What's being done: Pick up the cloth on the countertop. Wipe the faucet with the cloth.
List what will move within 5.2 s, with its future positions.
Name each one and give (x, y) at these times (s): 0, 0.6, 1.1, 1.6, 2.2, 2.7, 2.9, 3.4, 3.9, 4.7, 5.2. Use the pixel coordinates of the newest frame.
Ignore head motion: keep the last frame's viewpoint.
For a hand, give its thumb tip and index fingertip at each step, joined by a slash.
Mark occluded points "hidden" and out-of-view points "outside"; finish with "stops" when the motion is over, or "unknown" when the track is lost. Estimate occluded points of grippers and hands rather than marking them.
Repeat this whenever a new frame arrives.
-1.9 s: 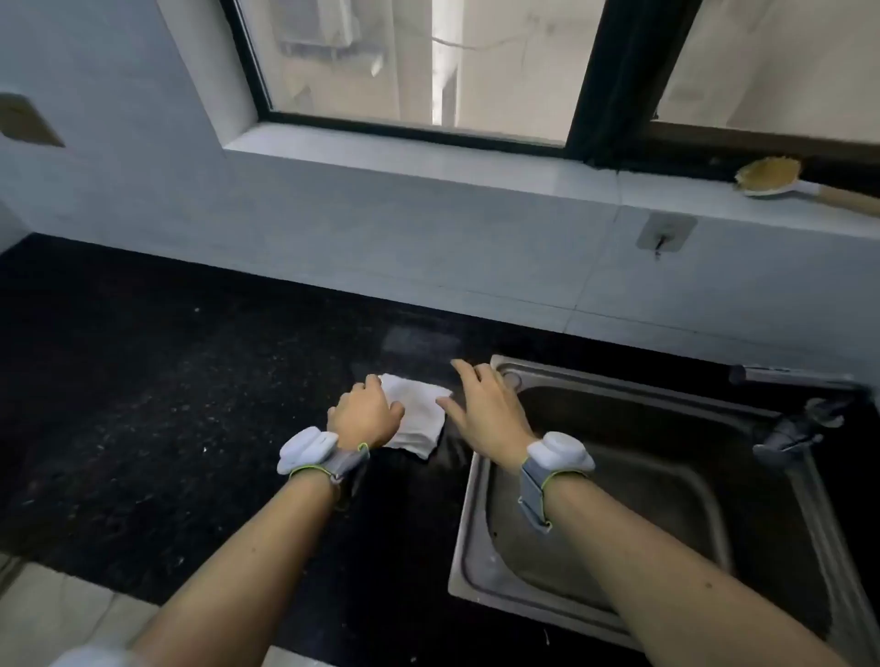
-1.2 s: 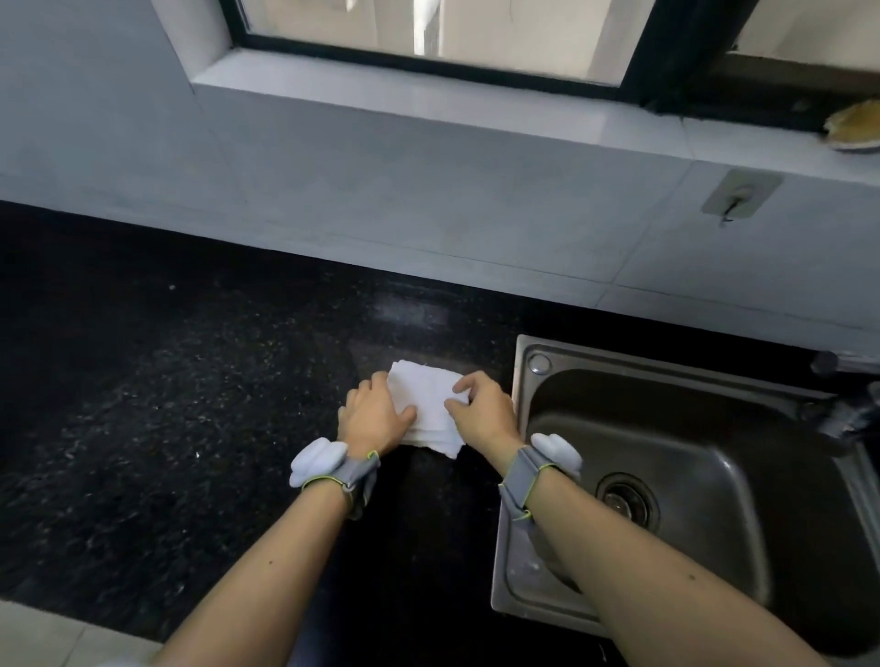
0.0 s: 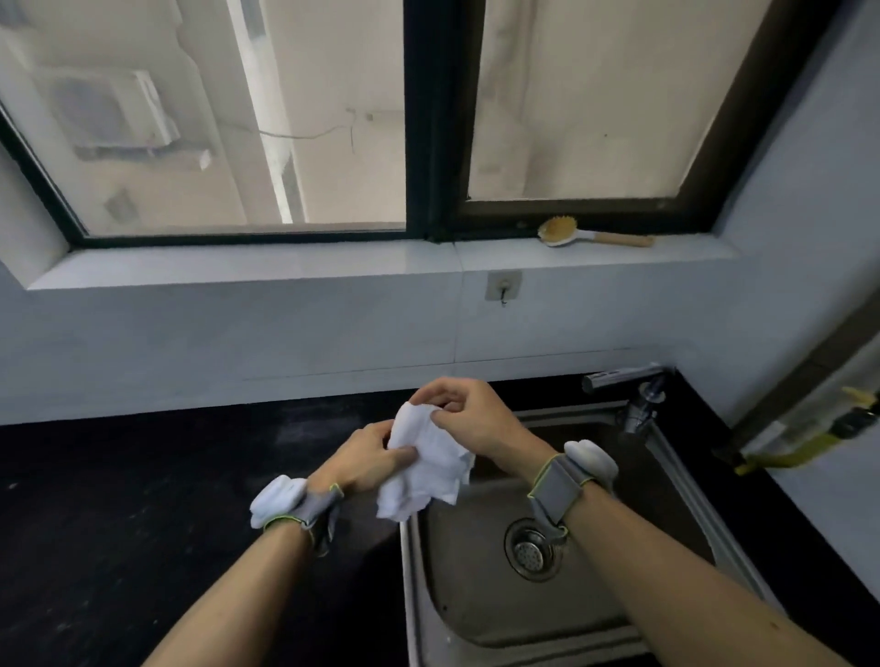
white cloth: (426, 461) (551, 430) (630, 425) (652, 407) (668, 393) (689, 371) (688, 347) (623, 339) (611, 364) stops
left hand: (411, 453)/(419, 442) (537, 404)/(534, 404) (615, 422)/(603, 425) (636, 389)/(622, 381) (673, 371)/(662, 374) (637, 388)/(648, 384) (585, 379)/(561, 375) (598, 382)/(580, 383) (601, 384)/(582, 387) (588, 389)/(584, 389) (598, 386)/(581, 389)
right hand: (442, 419)/(411, 405) (554, 386)/(547, 383) (634, 378)/(629, 376) (666, 361)/(658, 366) (681, 341)/(676, 372) (696, 347)/(690, 351) (692, 327)/(686, 334) (633, 354)/(606, 332) (629, 391)/(605, 374) (608, 404)/(589, 373) (618, 392)/(595, 375)

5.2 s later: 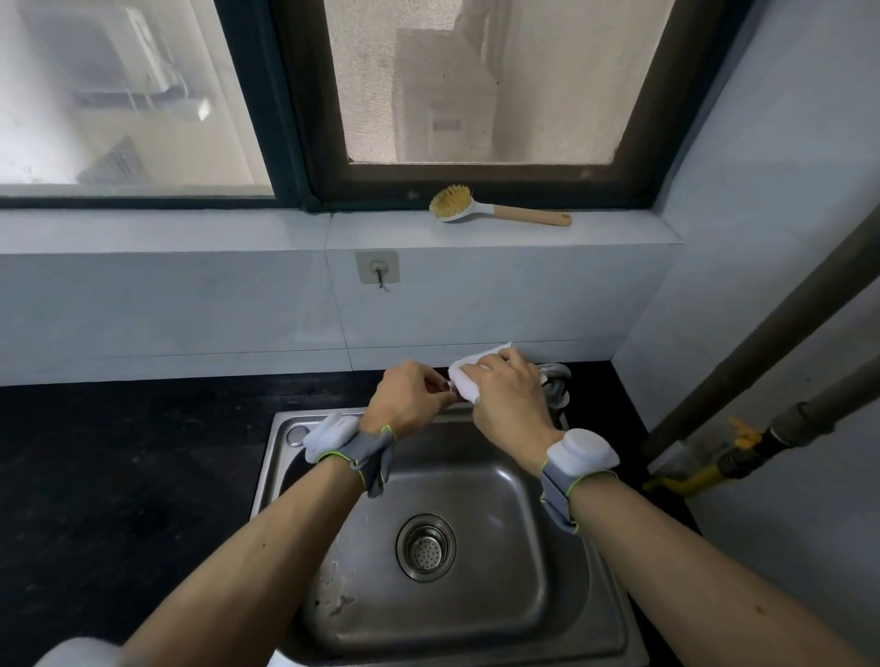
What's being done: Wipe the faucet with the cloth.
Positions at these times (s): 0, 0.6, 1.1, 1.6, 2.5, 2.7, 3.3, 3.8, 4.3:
white cloth: (476, 370) (472, 373) (507, 370) (481, 374) (553, 362) (556, 366) (488, 399) (480, 405) (495, 388)
left hand: (459, 393)/(448, 394) (438, 401)/(444, 406) (455, 396)/(448, 393) (451, 399)/(450, 400) (458, 394)/(448, 385) stops
right hand: (485, 401)/(466, 378) (470, 424)/(453, 382) (493, 429)/(496, 377) (489, 427)/(463, 379) (567, 387)/(552, 372) (560, 390)/(555, 377) (513, 383)/(519, 371) (484, 398)/(471, 373) (498, 368)/(498, 365)

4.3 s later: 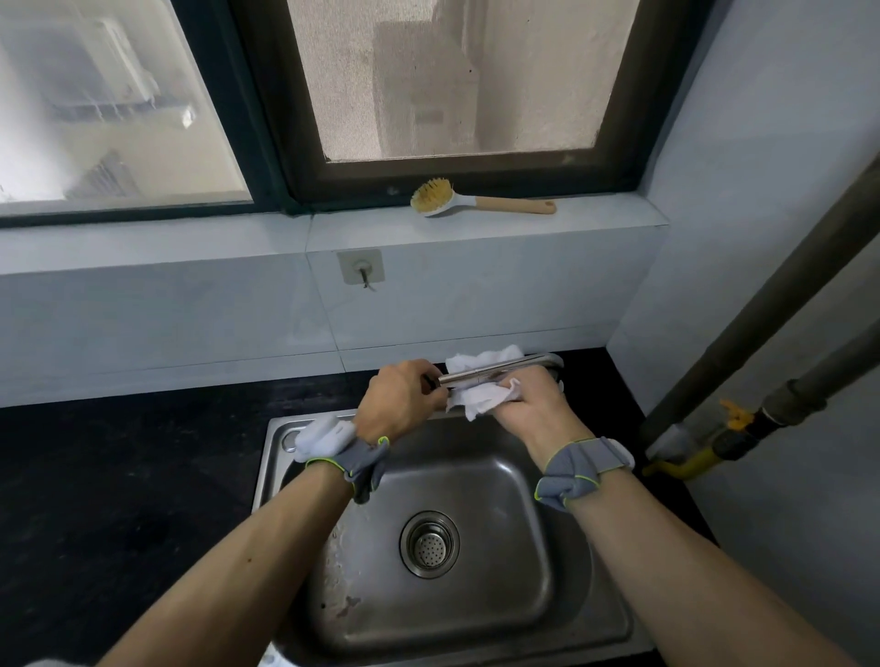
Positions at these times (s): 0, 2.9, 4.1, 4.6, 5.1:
white cloth: (484, 382) (553, 408) (563, 387) (557, 403) (551, 356)
right hand: (486, 362)/(485, 359) (591, 386)/(584, 394) (570, 380)/(553, 375) (553, 380)/(547, 399) (557, 352)/(532, 352)

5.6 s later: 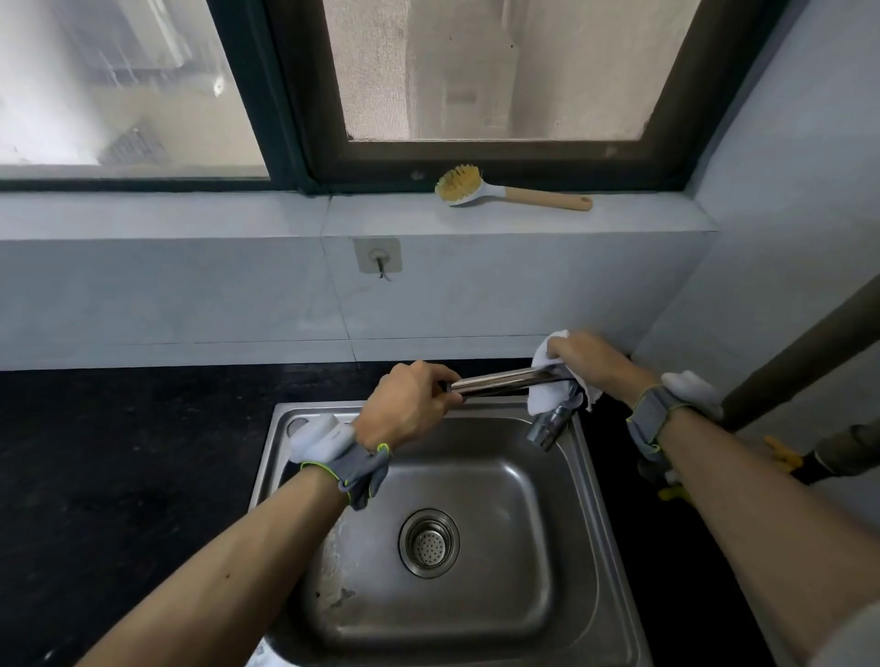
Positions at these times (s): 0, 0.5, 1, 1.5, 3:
white cloth: (555, 378) (571, 376) (586, 406) (583, 420) (580, 390)
right hand: (553, 348)/(550, 366) (583, 370)/(559, 368) (607, 408)/(600, 398) (589, 397)/(574, 398) (574, 365)/(562, 367)

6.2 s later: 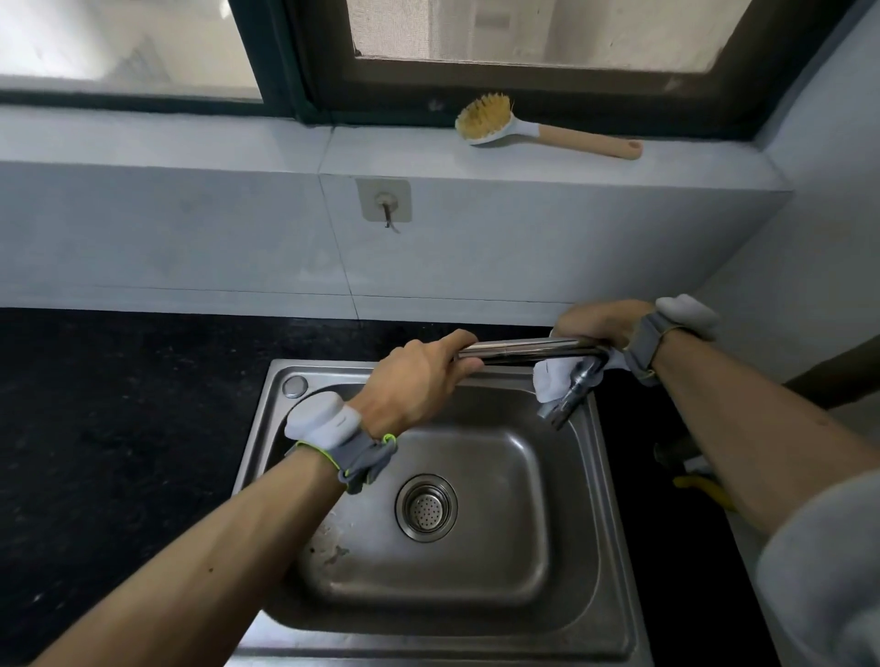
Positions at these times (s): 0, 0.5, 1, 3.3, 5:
white cloth: hidden (612, 402) (580, 420) (557, 429) hidden
left hand: (481, 357)/(472, 337) (485, 354)/(474, 336) (504, 422)/(471, 395) (573, 408)/(551, 409) (547, 470)/(541, 471)

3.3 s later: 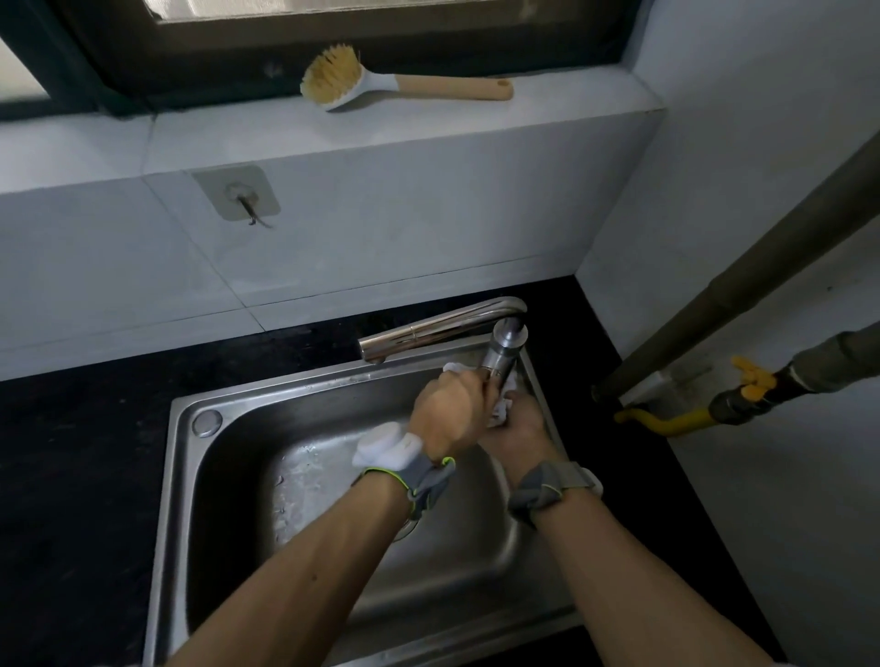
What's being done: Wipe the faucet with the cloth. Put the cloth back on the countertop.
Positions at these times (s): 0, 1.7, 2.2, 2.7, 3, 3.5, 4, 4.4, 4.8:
white cloth: (492, 400) hidden (457, 366) (475, 356) (458, 371) (474, 364) (518, 367) (497, 329) (405, 318)
left hand: (501, 377)/(484, 381) (490, 445)/(487, 446) (503, 435)/(487, 417) (506, 458)/(495, 427) (510, 441)/(500, 417) (449, 416)/(455, 381) (433, 363)/(433, 385) (373, 349)/(360, 337) (373, 354)/(364, 341)

